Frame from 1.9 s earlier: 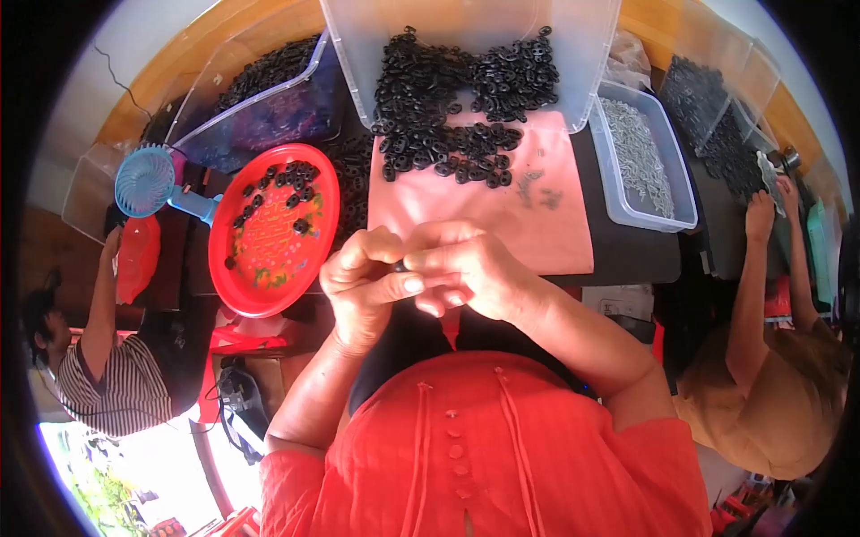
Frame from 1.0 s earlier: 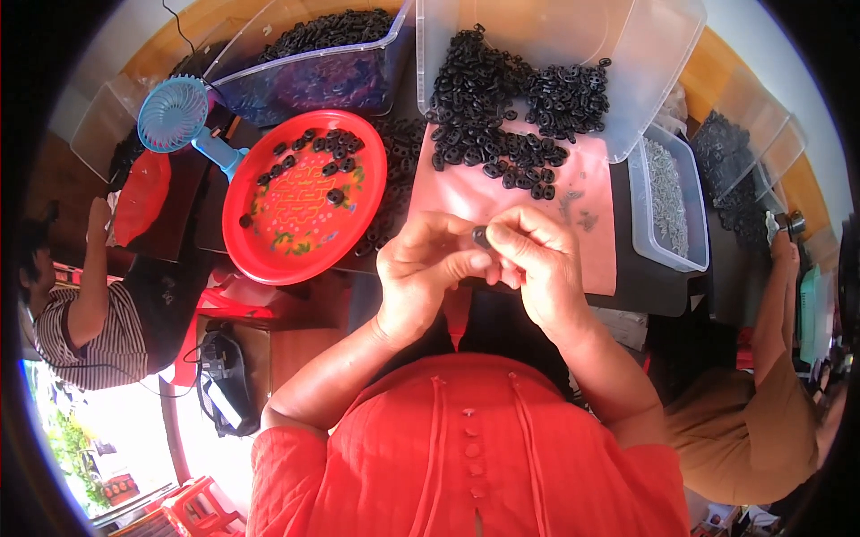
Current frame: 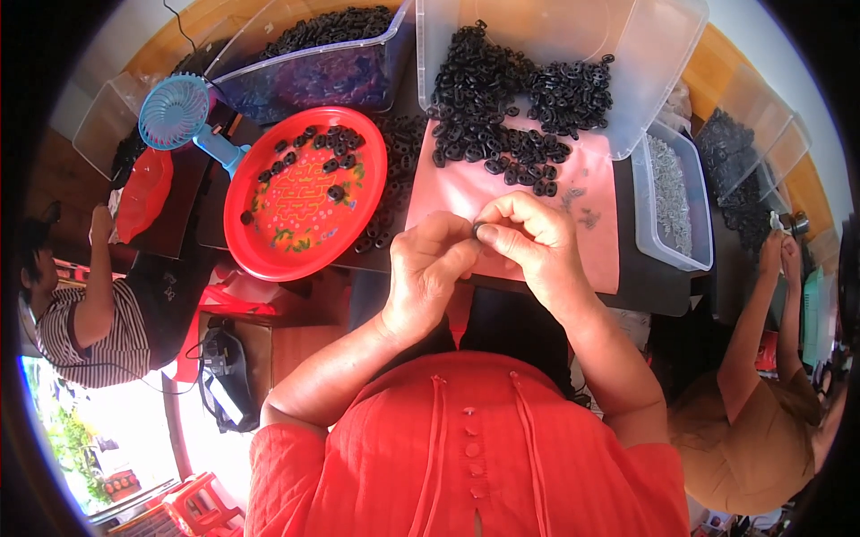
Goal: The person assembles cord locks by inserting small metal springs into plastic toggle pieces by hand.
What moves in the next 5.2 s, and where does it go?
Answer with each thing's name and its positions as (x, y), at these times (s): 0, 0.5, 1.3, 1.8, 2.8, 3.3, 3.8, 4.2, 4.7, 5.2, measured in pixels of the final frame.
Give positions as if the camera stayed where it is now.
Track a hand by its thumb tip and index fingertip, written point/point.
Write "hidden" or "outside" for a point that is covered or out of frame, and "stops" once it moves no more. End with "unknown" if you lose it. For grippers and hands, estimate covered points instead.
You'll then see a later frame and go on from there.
left hand: (472, 245)/(474, 243) (474, 242)/(473, 245) (470, 232)/(475, 227) (477, 235)/(474, 230) (460, 250)/(454, 246) (477, 241)/(473, 236) (541, 269)/(575, 217) (504, 275)/(534, 214) (517, 298)/(539, 225) (483, 287)/(497, 228)
right hand: (482, 230)/(486, 226) (488, 221)/(493, 230) (485, 218)/(494, 216) (493, 215)/(495, 223) (651, 81)/(654, 82) (666, 97)/(668, 92) (586, 236)/(597, 224) (575, 228)/(580, 207) (583, 222)/(587, 190) (562, 231)/(564, 210)

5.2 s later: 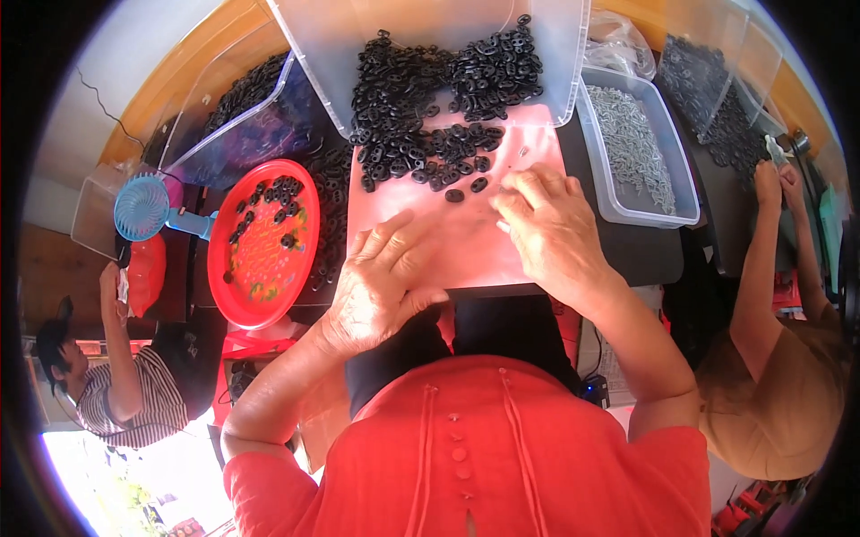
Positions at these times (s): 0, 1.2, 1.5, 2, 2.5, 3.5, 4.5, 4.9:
left hand: (439, 298)/(438, 238) (441, 272)/(443, 226) (440, 277)/(442, 232) (444, 270)/(448, 227) (426, 251)/(423, 242) (438, 246)/(431, 243) (458, 239)/(449, 229) (451, 236)/(450, 240)
right hand: (509, 223)/(505, 200) (497, 251)/(491, 237) (499, 253)/(492, 239) (500, 263)/(496, 254) (501, 246)/(505, 235) (490, 232)/(496, 223) (468, 232)/(478, 225) (467, 230)/(475, 231)

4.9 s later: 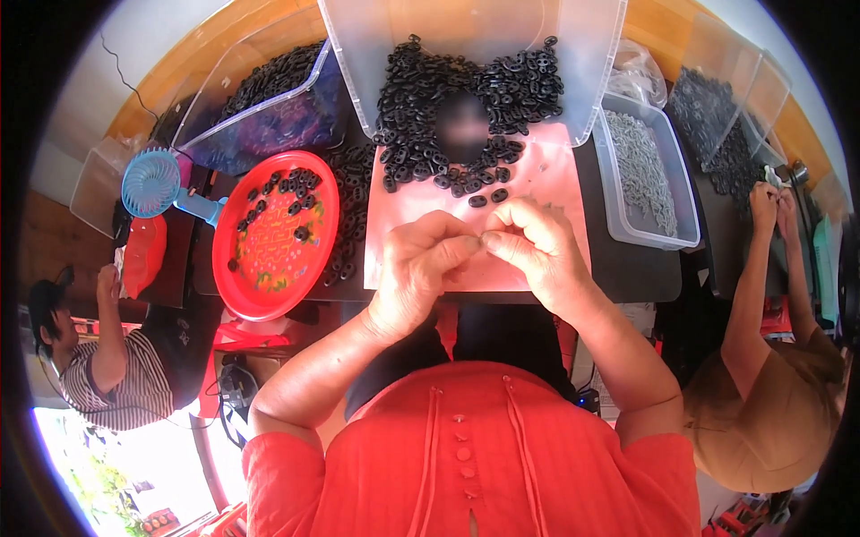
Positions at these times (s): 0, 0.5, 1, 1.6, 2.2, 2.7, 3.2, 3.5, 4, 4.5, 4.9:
small metal spring: (480, 242) (499, 230) hidden hidden (487, 219) (497, 210) hidden hidden hidden hidden hidden
left hand: (470, 242)/(468, 246) (474, 236)/(473, 236) (479, 239)/(473, 233) (466, 229)/(468, 236) (471, 213)/(476, 226) (481, 209)/(489, 224) (433, 208)/(433, 201) (446, 197)/(458, 186) (447, 195)/(453, 190) (454, 205)/(458, 194) (450, 212)/(452, 205)
right hand: (487, 237)/(494, 239) (503, 227)/(512, 222) (487, 231)/(502, 225) (483, 231)/(498, 230) (495, 222)/(498, 210) (505, 218)/(502, 210) (551, 206)/(550, 203) (535, 216)/(540, 216) (532, 238)/(541, 239) (534, 242)/(544, 242) (532, 242)/(536, 240)

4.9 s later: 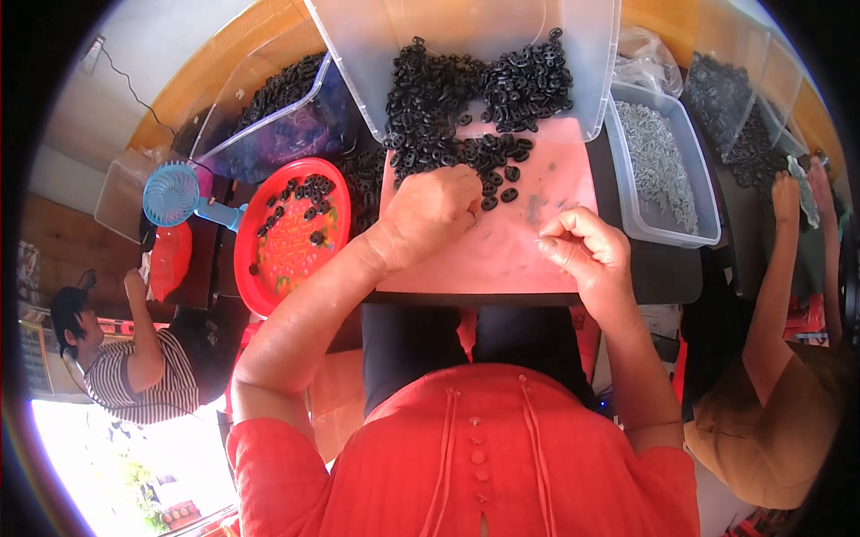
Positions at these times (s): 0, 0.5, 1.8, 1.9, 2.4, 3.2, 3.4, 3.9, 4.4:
small black toggle plunger: hidden (439, 245) (451, 238) (451, 239) (453, 241) (451, 246) (453, 241) (458, 254) (434, 237)
small metal spring: hidden hidden (455, 232) (455, 233) (457, 237) (457, 240) (458, 241) (462, 258) hidden
left hand: (464, 212)/(466, 205) (422, 251)/(421, 240) (441, 234)/(449, 238) (442, 235)/(449, 240) (446, 242)/(452, 243) (447, 245)/(452, 251) (449, 241)/(453, 246) (455, 260)/(457, 258) (427, 238)/(433, 238)
right hand: (545, 241)/(550, 240) (550, 241)/(553, 238) (461, 233)/(468, 234) (460, 234)/(466, 234) (469, 235)/(473, 232) (457, 243)/(466, 241) (470, 238)/(473, 233) (466, 253)/(472, 252) (472, 211)/(472, 205)

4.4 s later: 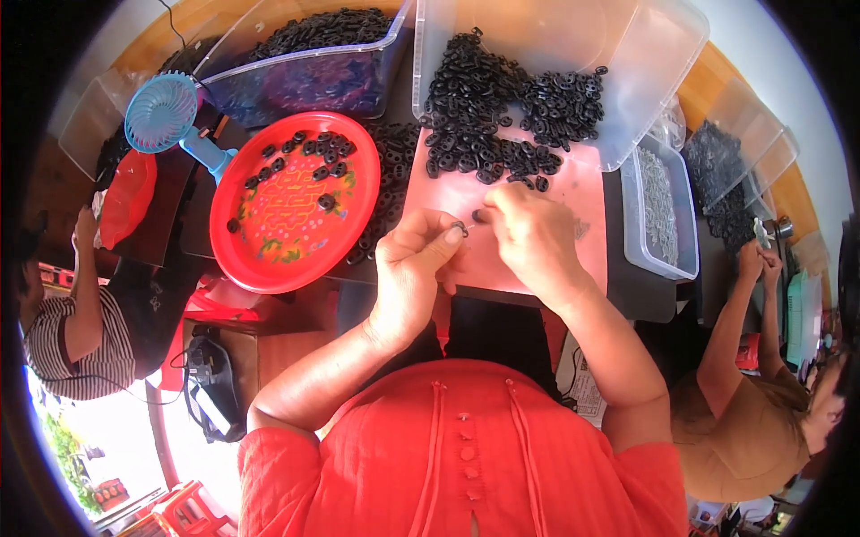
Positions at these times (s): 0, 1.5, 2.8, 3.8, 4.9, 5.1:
black oval toggle housing: (480, 215) hidden (514, 210) (496, 230) (499, 262) (500, 267)
small black toggle plunger: (460, 228) (468, 200) (480, 217) (490, 237) (496, 270) (497, 273)
left hand: (454, 227)/(457, 229) (456, 199)/(462, 203) (473, 219)/(476, 221) (488, 242)/(486, 220) (507, 287)/(510, 250) (510, 296)/(511, 259)
right hand: (495, 210)/(498, 204) (453, 284)/(455, 270) (519, 208)/(518, 200) (505, 229)/(506, 214) (512, 254)/(512, 266) (514, 257)/(500, 264)

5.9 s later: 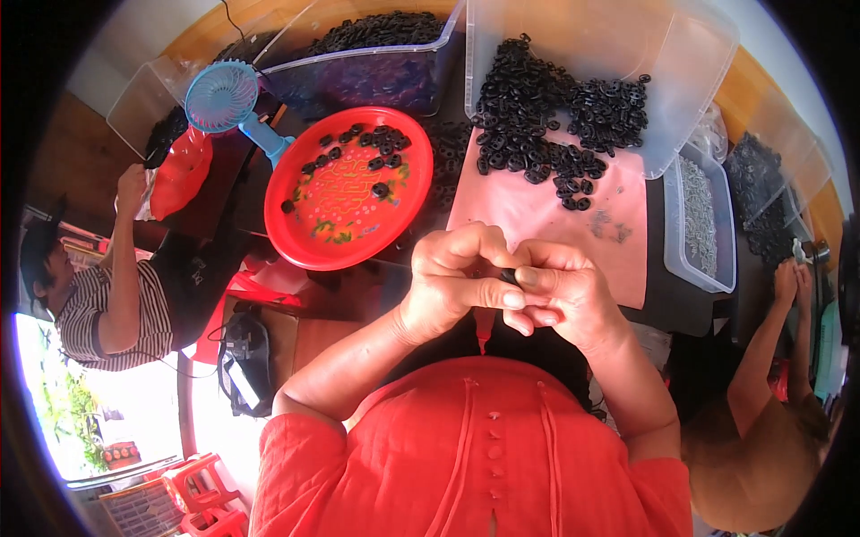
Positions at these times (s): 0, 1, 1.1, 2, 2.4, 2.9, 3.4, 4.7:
left hand: (525, 302)/(507, 273) (544, 243)/(550, 232) (542, 242)/(542, 236) (561, 228)/(567, 239) (566, 183)/(562, 171) (531, 179)/(533, 176) (490, 203)/(490, 193) (510, 230)/(514, 226)
right hand: (525, 262)/(521, 285) (607, 234)/(604, 243) (610, 235)/(607, 241) (574, 246)/(580, 241) (598, 241)/(606, 243) (590, 247)/(596, 251) (587, 247)/(593, 249) (585, 238)/(589, 243)

